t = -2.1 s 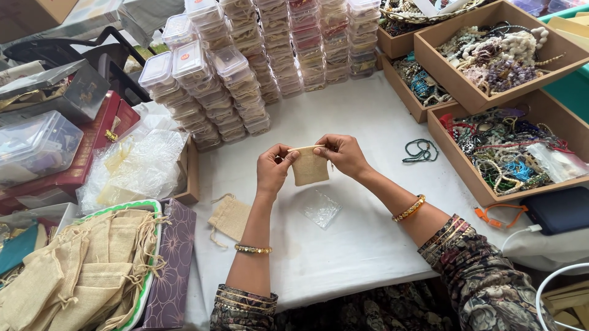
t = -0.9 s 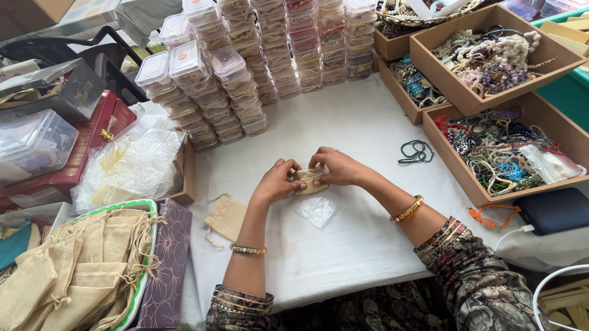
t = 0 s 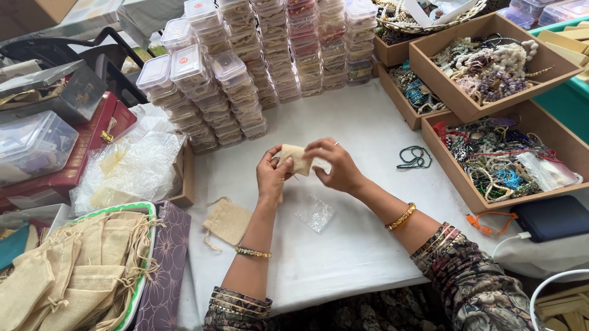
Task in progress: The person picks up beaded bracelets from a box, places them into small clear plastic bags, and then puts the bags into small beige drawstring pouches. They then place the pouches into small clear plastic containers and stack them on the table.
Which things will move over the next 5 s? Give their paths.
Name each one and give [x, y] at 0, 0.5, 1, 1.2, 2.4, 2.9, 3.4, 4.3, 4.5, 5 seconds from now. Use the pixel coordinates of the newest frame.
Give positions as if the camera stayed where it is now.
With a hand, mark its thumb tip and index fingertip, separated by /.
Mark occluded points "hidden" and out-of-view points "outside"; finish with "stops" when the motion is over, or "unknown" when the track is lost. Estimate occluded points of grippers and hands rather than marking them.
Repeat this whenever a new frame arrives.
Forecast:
beige drawstring pouch: [295, 159] [301, 160] [303, 161] [308, 161] [307, 161] [310, 159] stops
left hand: [291, 158]/[284, 146] [294, 160]/[293, 148] [298, 162]/[299, 151] [302, 166]/[298, 141] [305, 161]/[303, 156] [307, 158]/[302, 156] [314, 162]/[308, 161] outside outside outside
right hand: [315, 168]/[305, 158] [320, 152]/[318, 147] [306, 166]/[301, 149] [308, 169]/[304, 150] [309, 166]/[309, 155] [309, 165]/[304, 152] [315, 161]/[311, 151] [313, 163]/[308, 151] stops

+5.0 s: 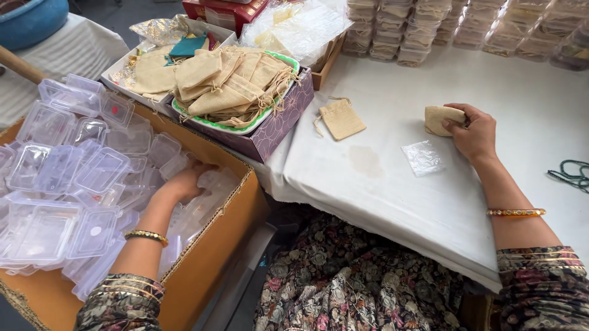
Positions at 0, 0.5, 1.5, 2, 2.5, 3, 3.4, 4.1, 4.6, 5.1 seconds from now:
beige drawstring pouch: [443, 120] [441, 117] [472, 115] [460, 106] [423, 126] [416, 133] [423, 136] [424, 139] [417, 137] [424, 130]
small clear lidded plastic container: [179, 167] [168, 128] [436, 117] [421, 118] [426, 119] stops
left hand: [207, 194]/[217, 168] [170, 118]/[148, 107] [418, 143]/[434, 83] [415, 128]/[418, 84] [423, 101]/[426, 108] [424, 107]/[424, 104] [424, 112]/[416, 90] [421, 110]/[419, 91] [421, 109]/[422, 88] [418, 106]/[419, 97]
right hand: [442, 120]/[445, 106] [440, 118]/[443, 103] [471, 119]/[478, 104] [464, 108]/[470, 98] [428, 130]/[428, 114] [422, 133]/[427, 126] [430, 132]/[436, 125] [427, 136]/[427, 128] [419, 136]/[416, 124] [447, 128]/[436, 122]

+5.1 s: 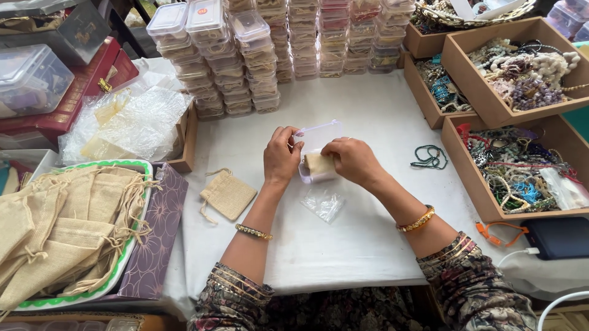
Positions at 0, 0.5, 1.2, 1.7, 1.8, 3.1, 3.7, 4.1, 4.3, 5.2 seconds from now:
small clear lidded plastic container: [318, 158] [322, 161] [324, 161] outside [254, 9] [242, 13] stops
packet of clear zip bags: [563, 188] [563, 188] [563, 188] [563, 188] [563, 188] [563, 188] [563, 188] [563, 188] [563, 188] [549, 120]
left hand: [303, 144]/[299, 136] [289, 165]/[312, 158] [306, 178]/[313, 153] outside [277, 6]/outside [59, 218]/[31, 135] [280, 182]/[286, 150] [317, 203]/[326, 157] [311, 192]/[327, 147] [311, 176]/[314, 150]
right hand: [334, 154]/[324, 152] [339, 170]/[331, 160] [338, 180]/[325, 145] [337, 161]/[336, 142] [337, 162]/[335, 143] [336, 164]/[332, 149] [329, 192]/[330, 186] [468, 121]/[470, 107] [545, 147]/[554, 132] [533, 129]/[548, 105]

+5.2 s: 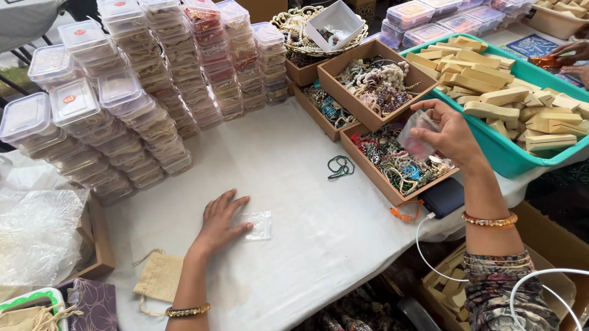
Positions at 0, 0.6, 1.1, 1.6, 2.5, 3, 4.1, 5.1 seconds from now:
purple beaded strand: [388, 97] [388, 97] [393, 99] [366, 79] [264, 174] [262, 184] [257, 191] [228, 193]
packet of clear zip bags: [419, 134] [411, 148] [416, 160] stops
left hand: [253, 226]/[247, 198] [252, 228]/[247, 200] [252, 229]/[247, 201] [257, 209]/[252, 184] [229, 190]/[234, 193] [226, 196]/[232, 191] [238, 196]/[254, 205] [228, 203]/[228, 180]
right hand: [411, 135]/[414, 113] [406, 157]/[411, 133] [395, 99]/[395, 87] [373, 19]/[374, 12] [294, 145]/[290, 137] [262, 195]/[258, 192] [256, 190]/[262, 185] [254, 219]/[243, 208]

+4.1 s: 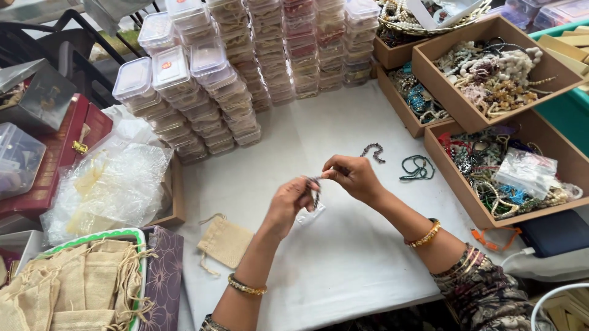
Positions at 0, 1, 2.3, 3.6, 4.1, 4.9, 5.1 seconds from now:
purple beaded strand: [322, 177] [293, 172] [316, 194] [316, 188] [322, 189] [337, 169] [345, 164]
larger crinkled clear plastic bag: hidden hidden hidden hidden hidden [288, 161] [289, 185]
left hand: [302, 177]/[317, 190] [292, 182]/[295, 160] [314, 193]/[313, 190] [305, 192]/[313, 174] [253, 166]/[255, 157] [267, 161]/[260, 146] [274, 183]/[251, 164]
right hand: [321, 175]/[328, 171] [314, 203]/[305, 190] [326, 176]/[308, 168] [323, 171]/[304, 174] [327, 170]/[314, 177] [342, 154]/[332, 155] [350, 147]/[340, 149]

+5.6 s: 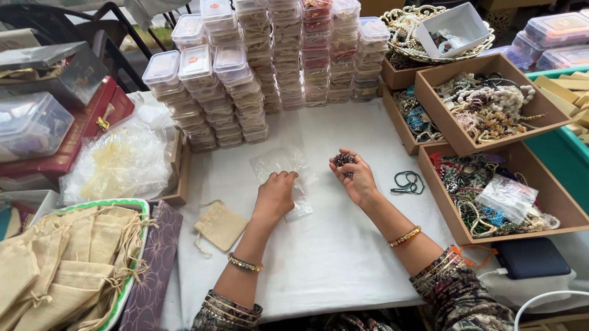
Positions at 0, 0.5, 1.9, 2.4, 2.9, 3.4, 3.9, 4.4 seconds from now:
purple beaded strand: [343, 162] [347, 160] [346, 159] [321, 174] [329, 173] [325, 177] [328, 182] [309, 180]
small clear plastic bag: [299, 207] [299, 207] [320, 189] [317, 185] [314, 181] [322, 176] [326, 176] [310, 176]
larger crinkled clear plastic bag: [279, 169] [306, 159] [298, 164] stops
left hand: [285, 195]/[297, 176] [294, 171]/[294, 174] [313, 190]/[324, 180] [315, 187]/[310, 157] [314, 182]/[304, 156] [314, 177]/[318, 159] [315, 179]/[319, 163] [299, 173]/[310, 159]
right hand: [341, 169]/[341, 150] [343, 164]/[343, 148] [342, 162]/[341, 150] [323, 180]/[316, 168] [328, 183]/[321, 170] [328, 189]/[318, 167] [329, 183]/[330, 169] [340, 177]/[331, 153]

